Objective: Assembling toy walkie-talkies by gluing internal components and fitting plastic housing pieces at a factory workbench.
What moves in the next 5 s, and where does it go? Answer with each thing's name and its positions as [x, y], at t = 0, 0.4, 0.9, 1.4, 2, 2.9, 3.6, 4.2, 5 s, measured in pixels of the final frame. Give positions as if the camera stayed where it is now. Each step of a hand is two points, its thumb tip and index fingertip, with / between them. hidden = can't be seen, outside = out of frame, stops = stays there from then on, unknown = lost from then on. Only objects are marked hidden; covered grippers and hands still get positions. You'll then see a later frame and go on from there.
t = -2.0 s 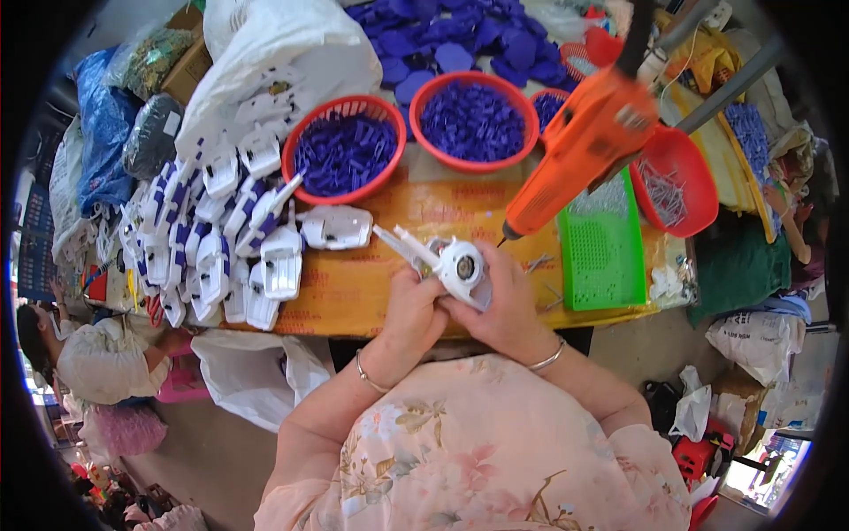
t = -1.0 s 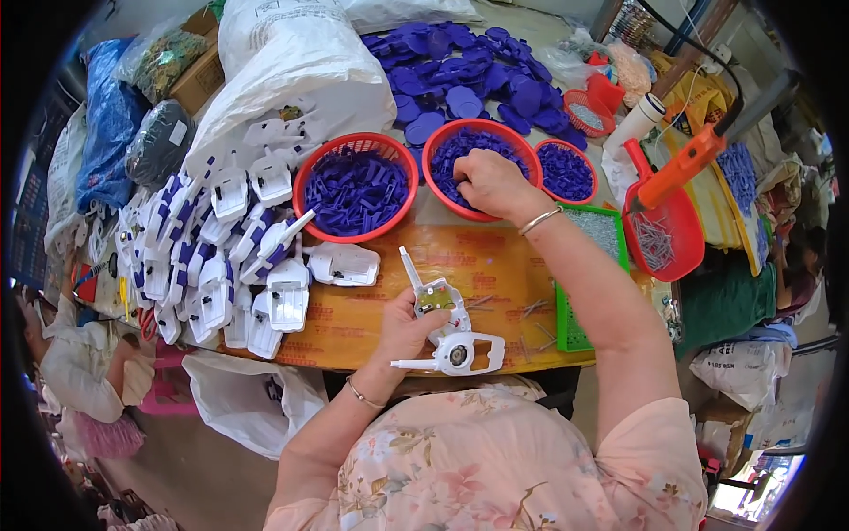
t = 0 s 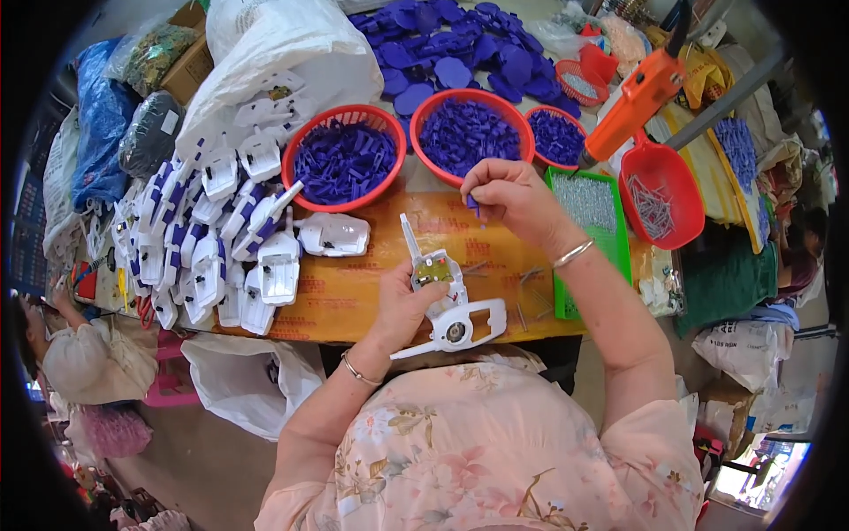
small purple knob: [472, 202] [456, 252] [449, 254] stops
right hand: [475, 192]/[465, 191] [458, 244]/[455, 244] [449, 244]/[448, 243] [448, 243]/[445, 244] [448, 244]/[448, 242] stops

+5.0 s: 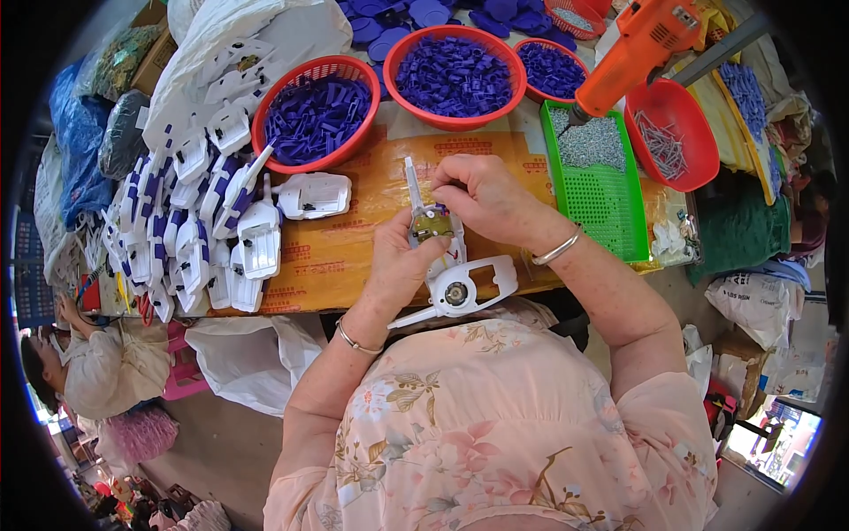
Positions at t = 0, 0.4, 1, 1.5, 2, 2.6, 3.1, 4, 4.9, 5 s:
white walkie-talkie back housing with circuit board: [434, 230] [432, 228] [428, 226] [423, 225] [420, 222] [414, 225] [421, 232] [451, 203] stops
white walkie-talkie front housing with speaker: [470, 287] [467, 288] [462, 285] [462, 280] [463, 270] [436, 221] [442, 229] [473, 199] stops
small purple knob: [440, 207] [437, 207] [435, 205] [427, 195] [418, 191] [411, 189] [414, 194] hidden hidden hidden
left hand: [445, 241]/[447, 220] [442, 239]/[443, 216] [438, 236]/[441, 213] [436, 232]/[437, 209] [430, 230]/[430, 207] [438, 223]/[433, 203] [442, 229]/[428, 197] [328, 124]/[331, 111] [401, 214]/[411, 201] [402, 217]/[412, 205]
right hand: [441, 190]/[443, 189] [434, 192]/[435, 194] [432, 193]/[427, 194] [444, 226]/[443, 185] [479, 299]/[466, 239] [439, 262]/[456, 197] [447, 265]/[462, 198] [463, 241]/[479, 181] [465, 237]/[476, 174] [464, 237]/[476, 174]

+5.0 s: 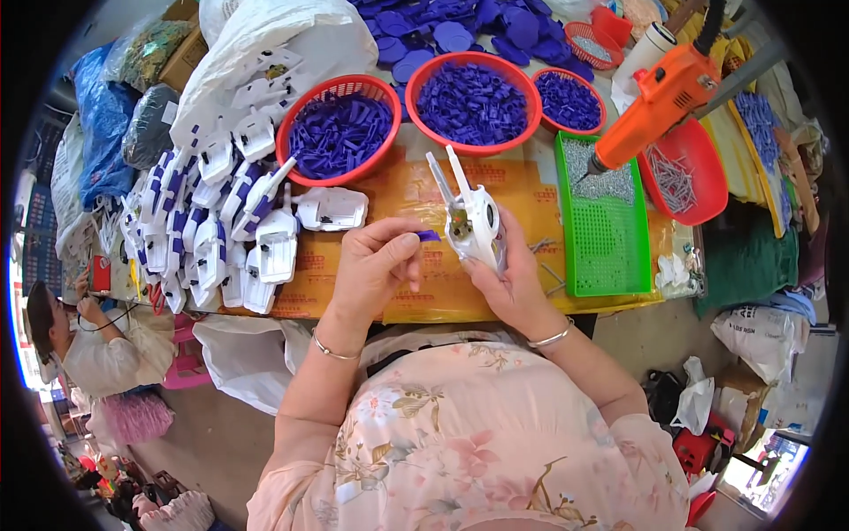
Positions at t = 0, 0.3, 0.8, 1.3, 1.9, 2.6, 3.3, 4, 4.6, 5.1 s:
white walkie-talkie back housing with circuit board: [459, 226] [458, 231] [450, 231] [444, 236] [439, 238] [441, 233] [437, 237] [436, 255] [440, 252] [454, 265]
white walkie-talkie front housing with speaker: [484, 223] [486, 228] [477, 229] [470, 231] [466, 234] [472, 237] [469, 240] [464, 249] [468, 242] [495, 241]
small purple knob: hidden hidden [454, 190] [446, 193] [441, 196] [446, 198] [445, 204] [437, 216] [432, 217] [448, 220]
purple side button piece: [427, 235] [431, 249] [436, 260] [431, 246] [430, 243] [432, 245] [431, 249] [432, 263] [429, 256] [427, 254]
left hand: [414, 240]/[424, 229] [417, 254]/[422, 246] [425, 252]/[431, 240] [435, 258]/[431, 235] [438, 253]/[429, 236] [445, 254]/[419, 233] [446, 255]/[426, 250] [445, 275]/[444, 220] [442, 263]/[441, 216] [439, 257]/[448, 232]
right hand: [472, 263]/[488, 203] [469, 266]/[490, 206] [463, 267]/[489, 207] [458, 268]/[485, 208] [455, 269]/[484, 207] [457, 274]/[486, 211] [457, 278]/[487, 214] [460, 289]/[478, 221] [461, 285]/[480, 220] [481, 276]/[518, 225]

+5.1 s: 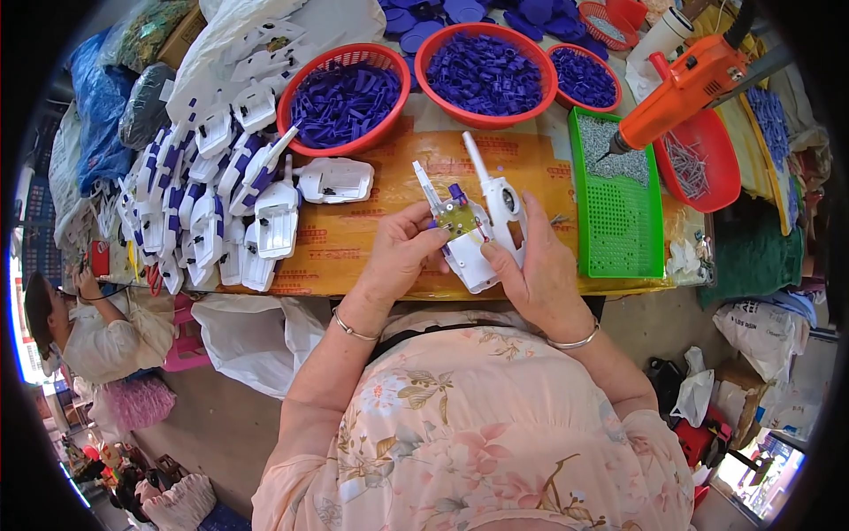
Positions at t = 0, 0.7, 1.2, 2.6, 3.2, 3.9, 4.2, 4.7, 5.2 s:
white walkie-talkie back housing with circuit board: [463, 239] [471, 267] [473, 263] [478, 277] [478, 277] [478, 277] [462, 266] stops
white walkie-talkie front housing with speaker: [507, 214] [512, 267] stops
small purple knob: [456, 192] [472, 205] [482, 214] [478, 221] [478, 221] [478, 221] [474, 221] hidden hidden
purple side button piece: [434, 227] [448, 240] [448, 238] hidden hidden [445, 244] [442, 252] stops
orange electric screwdriver: [682, 90] [682, 90] [682, 90] [655, 176] [624, 140] [630, 117] [579, 116] [549, 149] [548, 150]
left hand: [447, 230]/[456, 204] [458, 246]/[467, 222] [460, 243]/[471, 222] [477, 237]/[472, 196] [535, 187]/[578, 104] [451, 246]/[437, 210] [467, 260]/[450, 223] [469, 253]/[453, 229] [470, 253]/[452, 233]
right hand: [491, 251]/[530, 199] [467, 209]/[477, 200] [500, 180]/[506, 188] [698, 239]/[617, 177] [634, 221]/[572, 145] [560, 216]/[523, 124] [485, 185]/[501, 135] [436, 209]/[481, 158] [440, 200]/[472, 167]

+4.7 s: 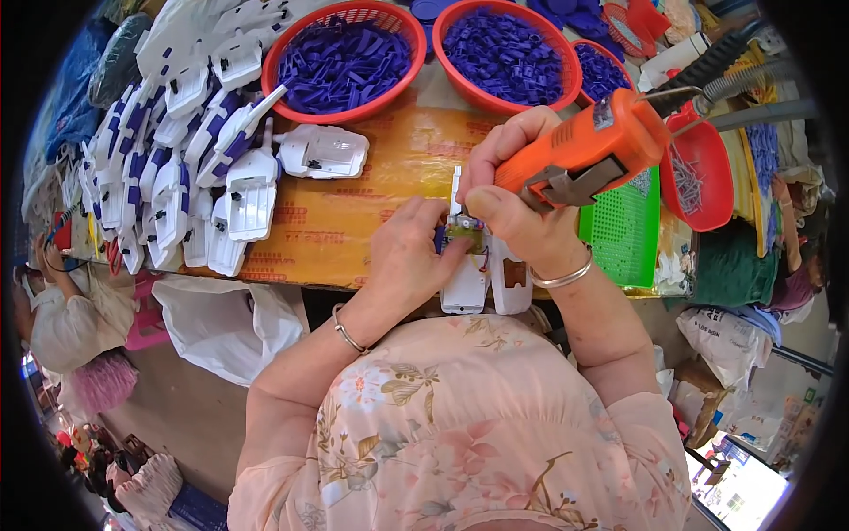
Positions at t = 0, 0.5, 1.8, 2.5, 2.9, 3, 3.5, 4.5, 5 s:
orange electric screwdriver: [581, 153] [576, 152] [579, 157] [615, 152] [638, 160] [646, 161] [664, 187] [690, 99] [690, 99]
left hand: [463, 243]/[449, 215] [465, 244]/[447, 220] [467, 241]/[445, 223] [467, 239]/[445, 221] [464, 237]/[446, 214] [463, 238]/[444, 214] [489, 238]/[496, 222] [426, 201]/[434, 198] [422, 200]/[428, 204]
right hand: [454, 201]/[508, 149] [454, 190]/[496, 158] [458, 207]/[508, 152] [477, 185]/[533, 141] [548, 184]/[577, 143] [546, 183]/[584, 151] [591, 228]/[612, 169] [540, 178]/[541, 174] [523, 172]/[525, 167]

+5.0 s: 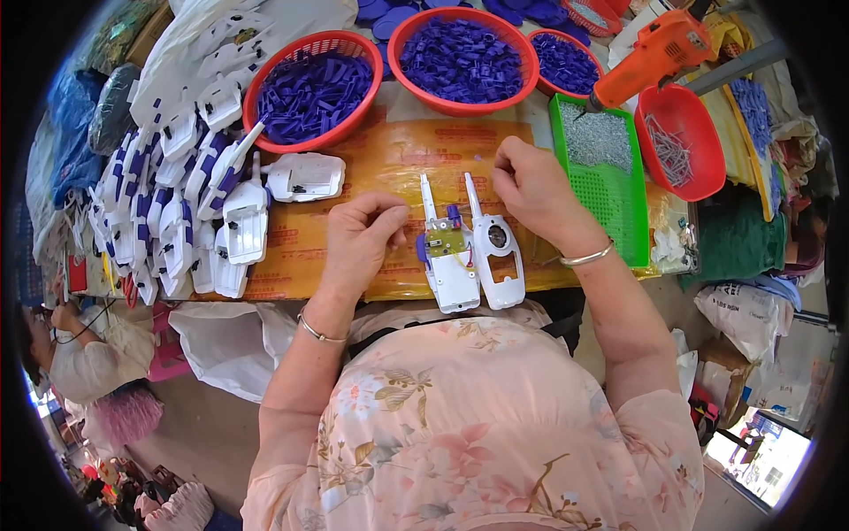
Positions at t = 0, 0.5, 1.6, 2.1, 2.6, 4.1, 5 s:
small purple knob: [454, 212] [454, 212] [454, 212] [454, 212] hidden hidden [472, 226]
orange electric screwdriver: [653, 58] [653, 58] [653, 58] [629, 92] [652, 164] [684, 31] [684, 31]
thin metal antenna spring: hidden hidden [662, 188] hidden hidden [453, 209] [449, 213]
left hand: [401, 210]/[408, 213] [491, 207]/[498, 199] [558, 123]/[568, 66] [585, 138]/[611, 99] [658, 185]/[728, 119] [443, 248]/[441, 211] [452, 248]/[465, 220]
right hand: [500, 169]/[501, 163] [533, 180]/[520, 164] [639, 189]/[639, 182] [596, 129]/[622, 95] [624, 249]/[600, 180] [450, 191]/[453, 191] [446, 201]/[451, 196]

